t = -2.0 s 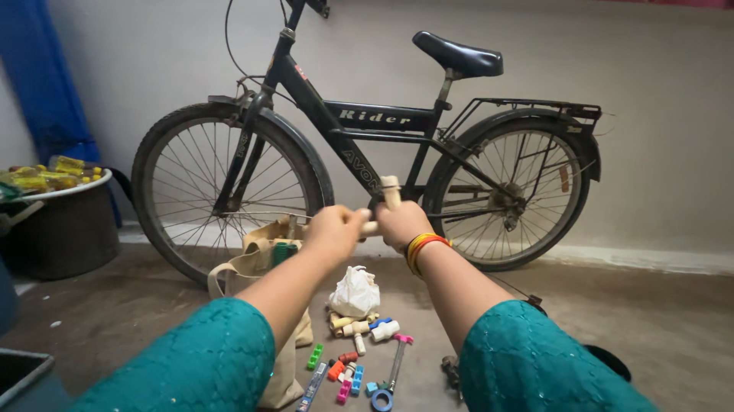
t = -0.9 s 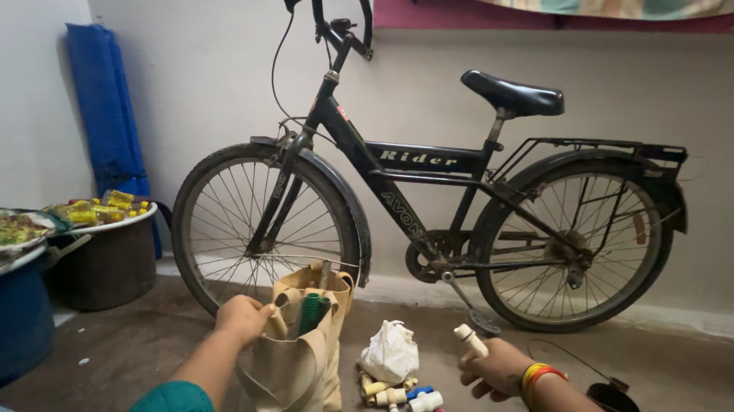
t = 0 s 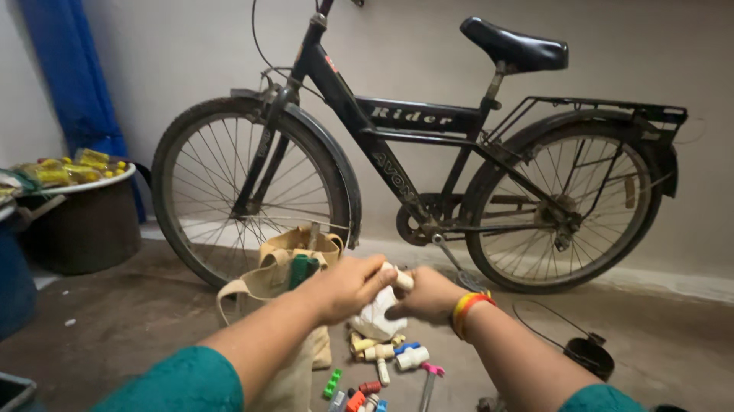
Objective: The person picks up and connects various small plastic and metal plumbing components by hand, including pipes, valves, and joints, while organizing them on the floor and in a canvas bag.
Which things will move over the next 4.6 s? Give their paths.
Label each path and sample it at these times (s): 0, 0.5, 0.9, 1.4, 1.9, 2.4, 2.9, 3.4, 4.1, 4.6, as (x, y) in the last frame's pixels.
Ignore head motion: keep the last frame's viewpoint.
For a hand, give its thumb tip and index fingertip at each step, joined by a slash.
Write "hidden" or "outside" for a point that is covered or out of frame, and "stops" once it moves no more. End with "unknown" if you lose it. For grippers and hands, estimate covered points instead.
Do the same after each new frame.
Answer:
cream pipe with threaded end fitting: (397, 278) (303, 240) hidden hidden hidden hidden hidden hidden hidden hidden
long cream pipe: (364, 343) (364, 343) (364, 343) (364, 343) (364, 343) (364, 343) (364, 343) (397, 376) (388, 385) (388, 321)
beige canvas tote bag: (273, 338) (273, 338) (274, 340) (261, 316) stops
left hand: (392, 272)/(386, 282) (307, 242)/(295, 248) (275, 286)/(259, 276) (341, 292)/(346, 288) (345, 325)/(352, 310) (373, 305)/(344, 296) (382, 306)/(345, 304) (387, 375)/(376, 357) (369, 388)/(366, 387) (365, 322)/(368, 311)
right hand: (387, 315)/(399, 301) (404, 294)/(404, 268) (441, 334)/(445, 314) (425, 345)/(425, 331) (413, 362)/(415, 344) (392, 335)/(402, 316) (390, 335)/(402, 331) (407, 370)/(401, 360) (412, 385)/(399, 374) (396, 328)/(390, 316)

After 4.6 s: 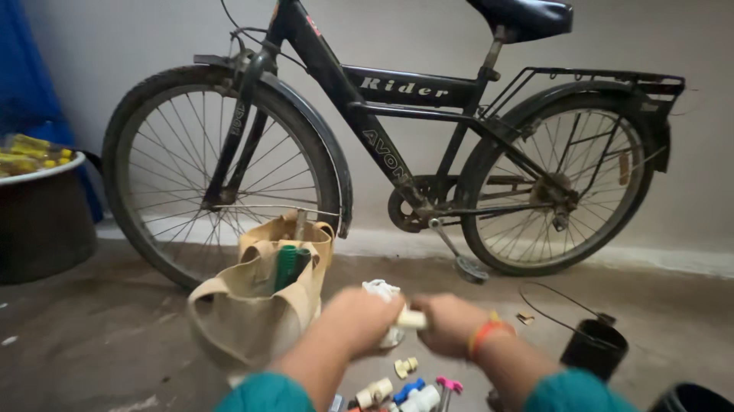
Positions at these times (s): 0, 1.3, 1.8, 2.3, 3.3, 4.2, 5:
long cream pipe: (409, 318) (438, 294) (388, 333) (400, 305) (440, 229) (375, 258) (290, 271)
beige canvas tote bag: (255, 326) (255, 326) (255, 326) (255, 326) (255, 326) (255, 326) (283, 335)
left hand: (387, 322)/(390, 309) (432, 299)/(454, 252) (409, 377)/(382, 360) (373, 282)/(387, 269) (459, 239)/(448, 223) (331, 246)/(316, 269) (269, 325)/(285, 302)
right hand: (422, 326)/(412, 313) (423, 308)/(437, 333) (413, 356)/(410, 336) (435, 336)/(437, 320) (444, 204)/(422, 224) (424, 234)/(418, 250) (330, 279)/(340, 258)

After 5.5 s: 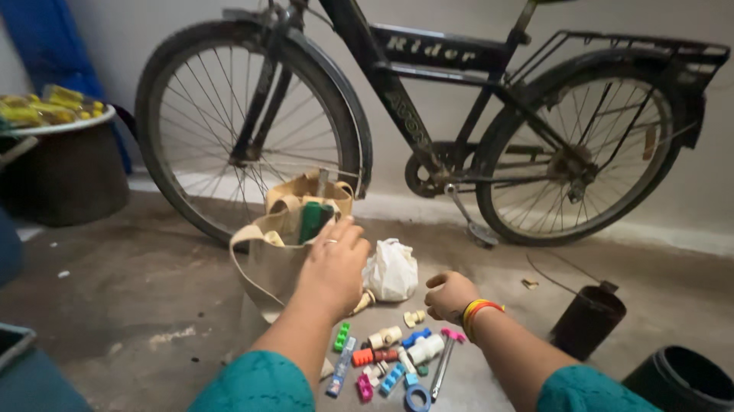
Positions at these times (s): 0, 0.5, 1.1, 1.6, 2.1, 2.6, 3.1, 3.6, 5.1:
cream flanged pipe connector: (362, 302) (362, 302) (371, 276) (387, 276) (420, 221) (427, 226) (440, 233) (447, 230) (421, 256)
cream tee pipe joint: (384, 338) (384, 338) (383, 314) (415, 298) (462, 215) (490, 184) (456, 227) (475, 223) (460, 237)
left hand: (351, 263)/(358, 245) (354, 318)/(362, 314) (363, 293)/(366, 284) (381, 280)/(379, 273) (411, 205)/(413, 230) (415, 206)/(425, 172) (431, 268)/(406, 266) (437, 250)/(431, 219) (411, 222)/(403, 273)
right hand: (428, 302)/(429, 286) (406, 326)/(398, 314) (384, 324)/(381, 309) (422, 295)/(415, 297) (430, 223)/(427, 219) (438, 180)/(438, 202) (420, 223)/(429, 234) (436, 219)/(433, 228) (425, 227)/(425, 251)

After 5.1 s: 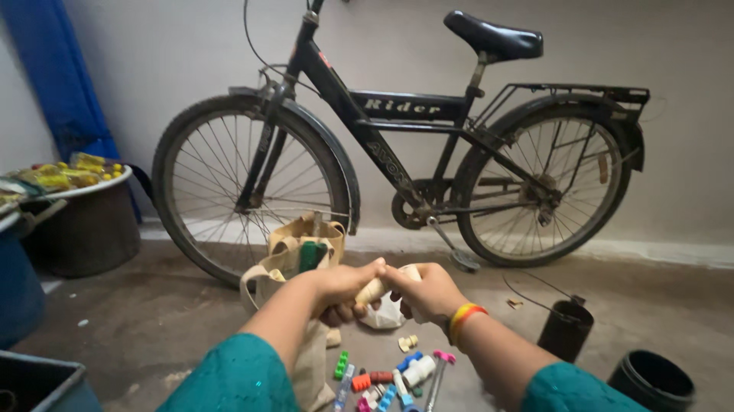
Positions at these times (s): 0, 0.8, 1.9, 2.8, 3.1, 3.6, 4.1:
cream flanged pipe connector: (372, 292) (284, 258) hidden hidden hidden hidden hidden
cream tee pipe joint: (407, 275) (428, 300) (404, 268) (404, 283) (408, 287) (394, 292) (388, 288)
left hand: (377, 264)/(374, 305) (280, 264)/(279, 244) (387, 278)/(404, 254) (395, 294)/(396, 275) (393, 297)/(393, 283) (390, 322)/(381, 309) (375, 302)/(377, 289)
right hand: (383, 268)/(387, 286) (415, 314)/(419, 317) (416, 249)/(401, 274) (397, 296)/(408, 290) (404, 299)/(412, 295) (406, 298)/(406, 295) (404, 294)/(401, 292)

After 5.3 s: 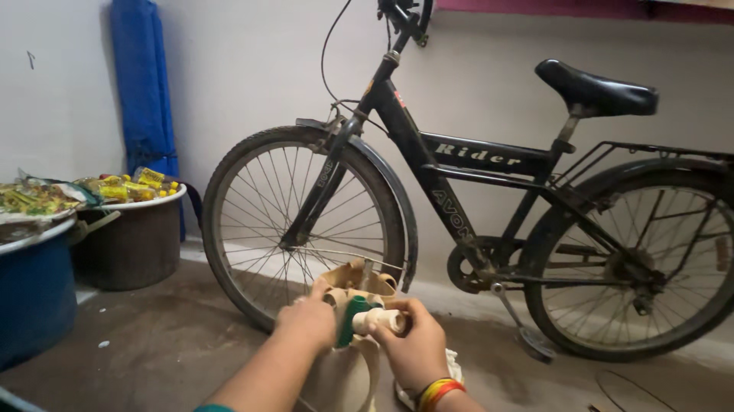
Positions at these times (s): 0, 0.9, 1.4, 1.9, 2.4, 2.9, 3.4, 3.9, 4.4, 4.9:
cream tee pipe joint: (381, 323) (316, 352) hidden hidden hidden hidden hidden hidden hidden hidden
beige canvas tote bag: (342, 372) (331, 382) (347, 377) (357, 371) (342, 371) stops
left hand: (322, 338)/(322, 320) (286, 317)/(288, 320) (312, 320)/(313, 320) (377, 325)/(355, 334) (420, 322)/(409, 325) (442, 409)/(434, 402) outside outside outside outside
right hand: (373, 323)/(387, 307) (358, 386)/(361, 377) (376, 382)/(376, 349) (398, 333)/(397, 324) outside outside outside outside outside outside

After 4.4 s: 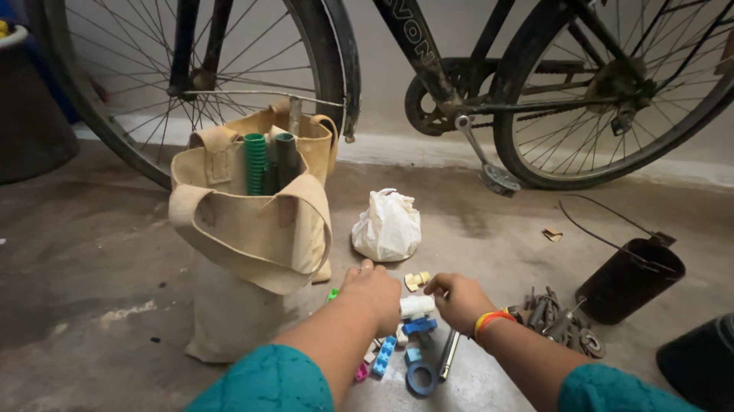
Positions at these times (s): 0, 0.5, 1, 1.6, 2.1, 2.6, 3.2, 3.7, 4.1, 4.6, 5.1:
white ball valve with blue handle: (417, 308) (408, 307) (420, 285) (416, 217) (426, 232) (438, 231) (456, 215) (491, 182) (619, 96) outside (644, 17)
left hand: (387, 319)/(385, 298) (359, 320)/(366, 291) (359, 308)/(365, 285) (396, 208)/(393, 233) (400, 217)/(415, 224) (428, 213)/(421, 257) (410, 190)/(422, 248) (437, 172)/(459, 189) (533, 110)/(492, 119) (535, 46)/(521, 118) (496, 77)/(477, 62)
right hand: (439, 300)/(429, 294) (421, 334)/(398, 284) (424, 290)/(420, 275) (419, 220)/(409, 207) (403, 233)/(410, 220) (444, 192)/(427, 217) (431, 208)/(436, 192) (488, 152)/(458, 172) (553, 97)/(510, 113) (636, 58)/(599, 93) (567, 95)/(526, 104)

